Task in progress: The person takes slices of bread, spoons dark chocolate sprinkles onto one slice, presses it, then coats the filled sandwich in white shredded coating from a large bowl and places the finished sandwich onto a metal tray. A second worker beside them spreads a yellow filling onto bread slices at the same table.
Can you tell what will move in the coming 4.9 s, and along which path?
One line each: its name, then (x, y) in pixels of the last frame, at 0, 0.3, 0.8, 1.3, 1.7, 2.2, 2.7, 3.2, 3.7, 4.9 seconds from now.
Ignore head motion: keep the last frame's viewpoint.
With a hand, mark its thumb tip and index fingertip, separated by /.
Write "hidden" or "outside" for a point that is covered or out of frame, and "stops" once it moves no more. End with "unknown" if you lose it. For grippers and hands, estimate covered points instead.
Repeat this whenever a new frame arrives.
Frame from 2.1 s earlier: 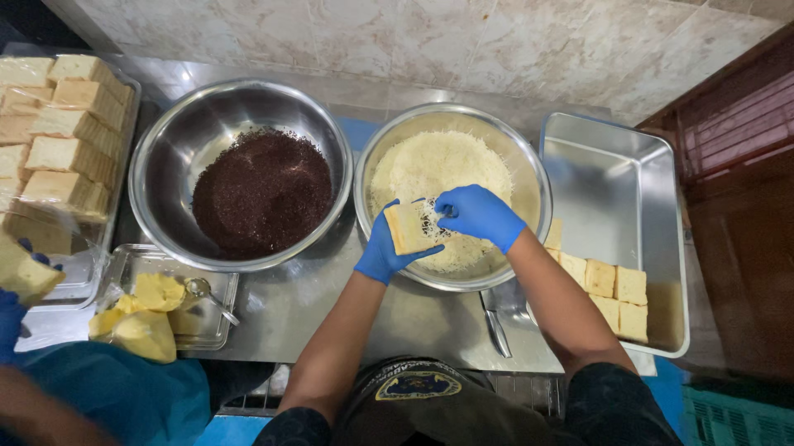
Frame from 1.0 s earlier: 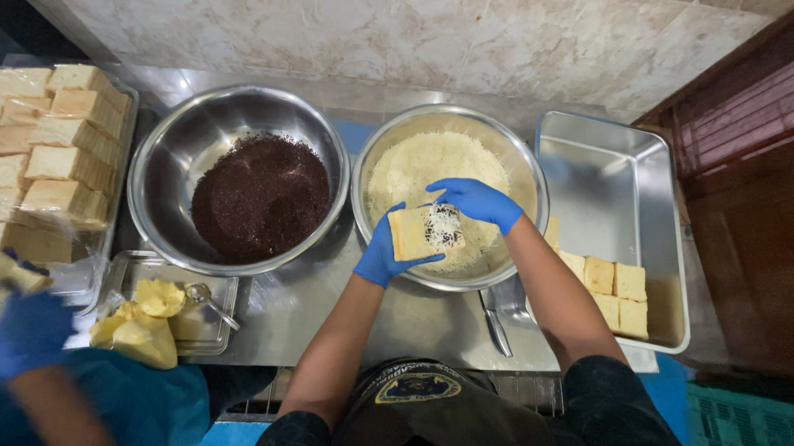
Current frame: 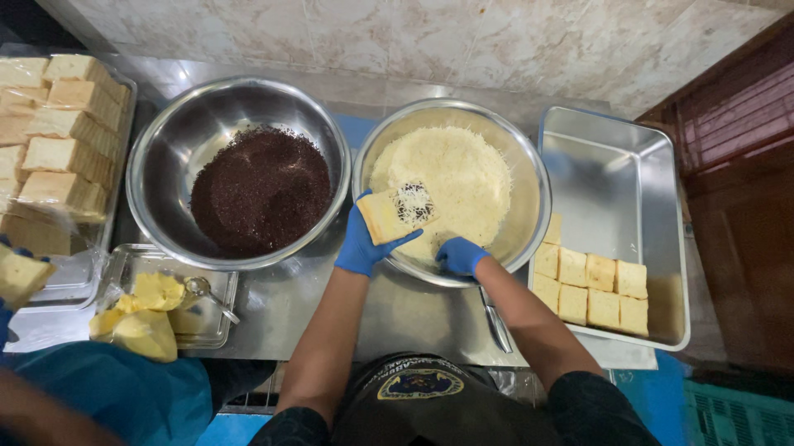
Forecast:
folding slice of white bread: (395, 213) (394, 215) (406, 219) (412, 221) (413, 221) (423, 232) (437, 238) (486, 250) (590, 227) (576, 236)
left hand: (375, 195)/(403, 187) (374, 196)/(401, 187) (413, 213)/(426, 197) (433, 236)/(432, 206) (397, 199)/(423, 193) (398, 203)/(431, 209) (425, 213)/(417, 212) (462, 230)/(459, 220) (430, 240)/(435, 229) (389, 235)/(393, 223)
right hand: (435, 266)/(430, 258) (437, 270)/(434, 263) (442, 218)/(435, 211) (439, 197)/(433, 191) (441, 224)/(433, 196) (455, 227)/(447, 214) (450, 240)/(447, 226) (482, 253)/(486, 239) (576, 224)/(575, 214) (545, 213)/(545, 203)

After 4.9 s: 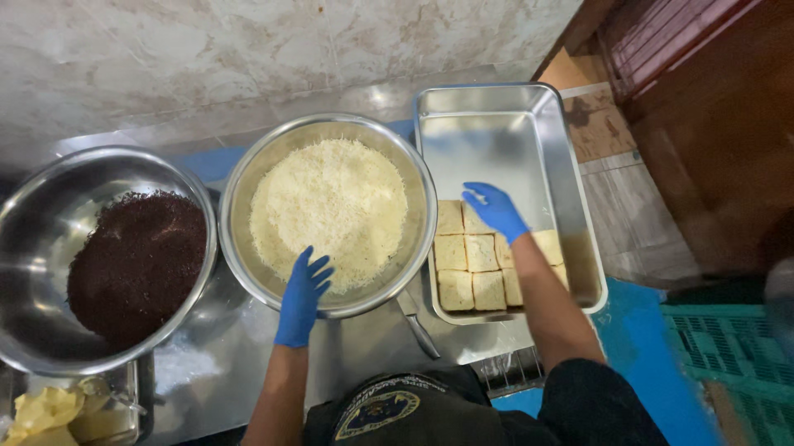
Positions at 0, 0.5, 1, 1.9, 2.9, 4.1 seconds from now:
folding slice of white bread: outside outside (38, 395) (92, 429) (65, 334) (68, 329)
left hand: (305, 263)/(311, 247) (252, 270)/(283, 254) (107, 365)/(90, 337) (149, 376)/(172, 336) (126, 287)/(144, 261) (135, 280)/(153, 252)
right hand: (460, 195)/(460, 183) (370, 278)/(371, 265) (329, 271)/(325, 262) (208, 277)/(203, 265) (182, 265)/(179, 262) (176, 254)/(167, 254)

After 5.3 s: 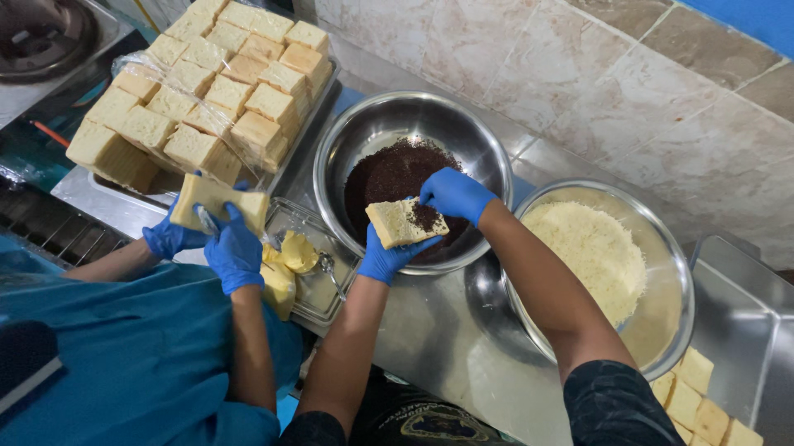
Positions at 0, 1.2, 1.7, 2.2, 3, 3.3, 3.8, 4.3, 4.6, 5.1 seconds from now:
folding slice of white bread: (406, 222) (379, 211) (391, 216) (403, 219) (482, 252) (504, 259) (530, 274) (535, 278) stops
left hand: (388, 204)/(417, 195) (356, 195)/(383, 181) (372, 202)/(395, 190) (384, 206)/(411, 197) (470, 234)/(497, 232) (502, 250)/(517, 240) (529, 257)/(549, 256) (528, 256)/(553, 259) stops
right hand: (426, 205)/(417, 200) (414, 254)/(411, 249) (424, 215)/(417, 208) (514, 265)/(511, 257) (498, 319)/(489, 305) (504, 329)/(495, 319) (560, 289)/(555, 278) (568, 277)/(561, 267) (566, 269)/(560, 259) (575, 271)/(566, 263)

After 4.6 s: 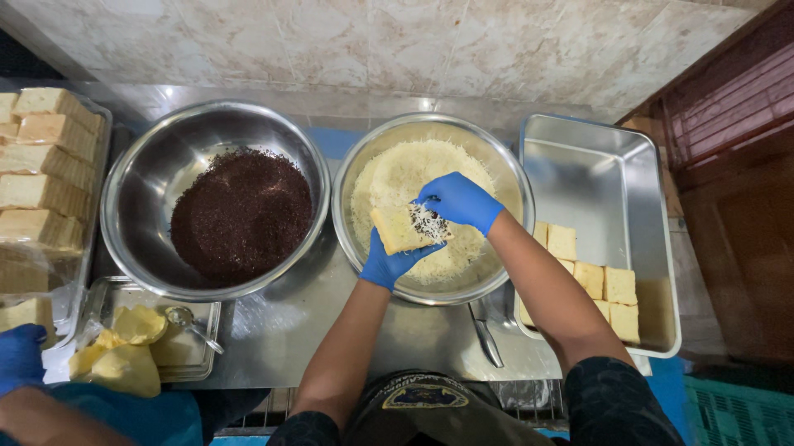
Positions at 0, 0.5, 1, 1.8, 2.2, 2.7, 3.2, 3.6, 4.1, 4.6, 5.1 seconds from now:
folding slice of white bread: (409, 228) (409, 226) (407, 227) (407, 224) (412, 228) (419, 229) (437, 236) (542, 233) (572, 246) (584, 246) (589, 247)
left hand: (390, 210)/(418, 202) (388, 209)/(415, 200) (391, 209)/(417, 201) (385, 205)/(417, 197) (406, 220)/(424, 207) (408, 218)/(422, 204) (432, 214)/(420, 201) (457, 225)/(455, 213) (276, 261)/(295, 250) (202, 323)/(226, 300) (147, 337)/(175, 299)
right hand: (428, 207)/(420, 200) (434, 206)/(425, 202) (434, 216)/(429, 213) (458, 200)/(448, 191) (448, 228)/(443, 218) (452, 230)/(448, 215) (452, 232)/(445, 225) (547, 231)/(542, 223) (573, 236)/(582, 237) (573, 236)/(590, 227) (535, 182)/(544, 169)

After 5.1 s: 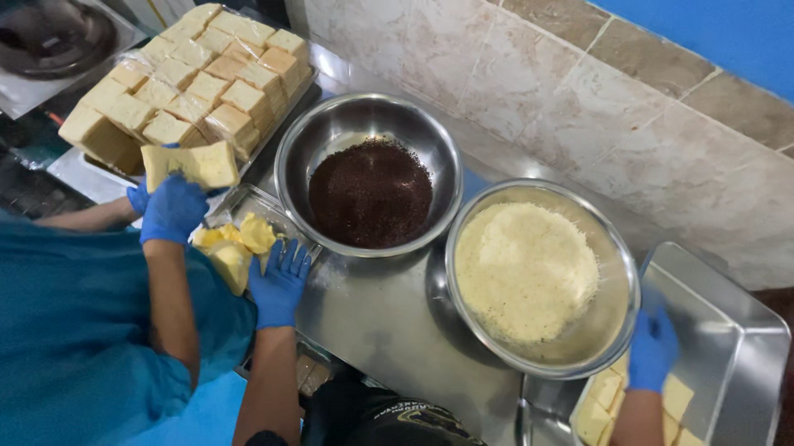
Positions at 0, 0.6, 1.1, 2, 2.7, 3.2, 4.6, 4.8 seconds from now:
folding slice of white bread: (190, 166) (190, 166) (190, 166) (302, 246) (295, 219) (319, 199) (318, 183) (319, 185)
left hand: (250, 248)/(280, 231) (243, 234)/(272, 215) (244, 219)/(269, 201) (329, 263)/(347, 240) (306, 228)/(345, 215) (329, 205)/(357, 197) (324, 186)/(355, 177) (326, 186)/(355, 177)
right hand: (640, 302)/(654, 295) (470, 284)/(479, 268) (409, 261)/(410, 245) (367, 272)/(374, 244) (402, 251)/(398, 241) (403, 217)/(402, 212) (380, 247)/(373, 231) (376, 254)/(370, 244)

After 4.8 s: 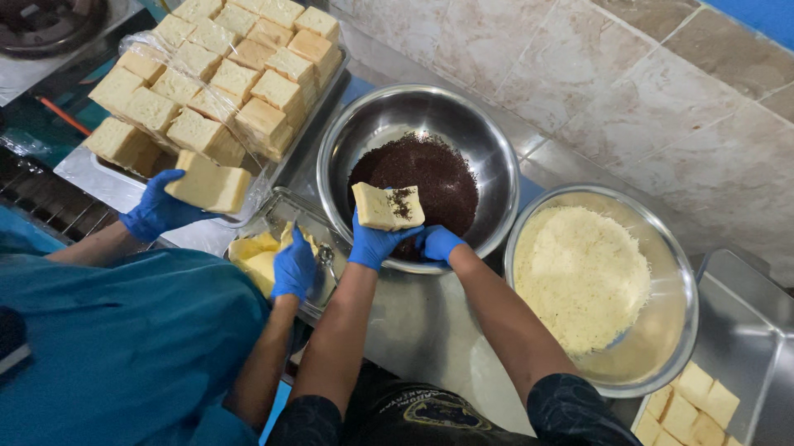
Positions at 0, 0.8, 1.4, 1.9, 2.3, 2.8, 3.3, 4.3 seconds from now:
folding slice of white bread: (388, 207) (411, 208) (409, 206) (396, 199) (386, 200) (467, 225) (500, 249) (534, 276)
left hand: (363, 187)/(394, 177) (387, 187)/(422, 183) (387, 185)/(421, 182) (372, 181)/(404, 175) (367, 185)/(397, 176) (460, 216)/(483, 207) (525, 280)/(518, 239) (521, 257)/(554, 264)
right hand: (410, 255)/(402, 244) (432, 197)/(426, 189) (423, 192)/(413, 187) (438, 187)/(429, 175) (507, 235)/(507, 223) (524, 327)/(516, 312) (514, 334)/(502, 312) (563, 297)/(556, 286)

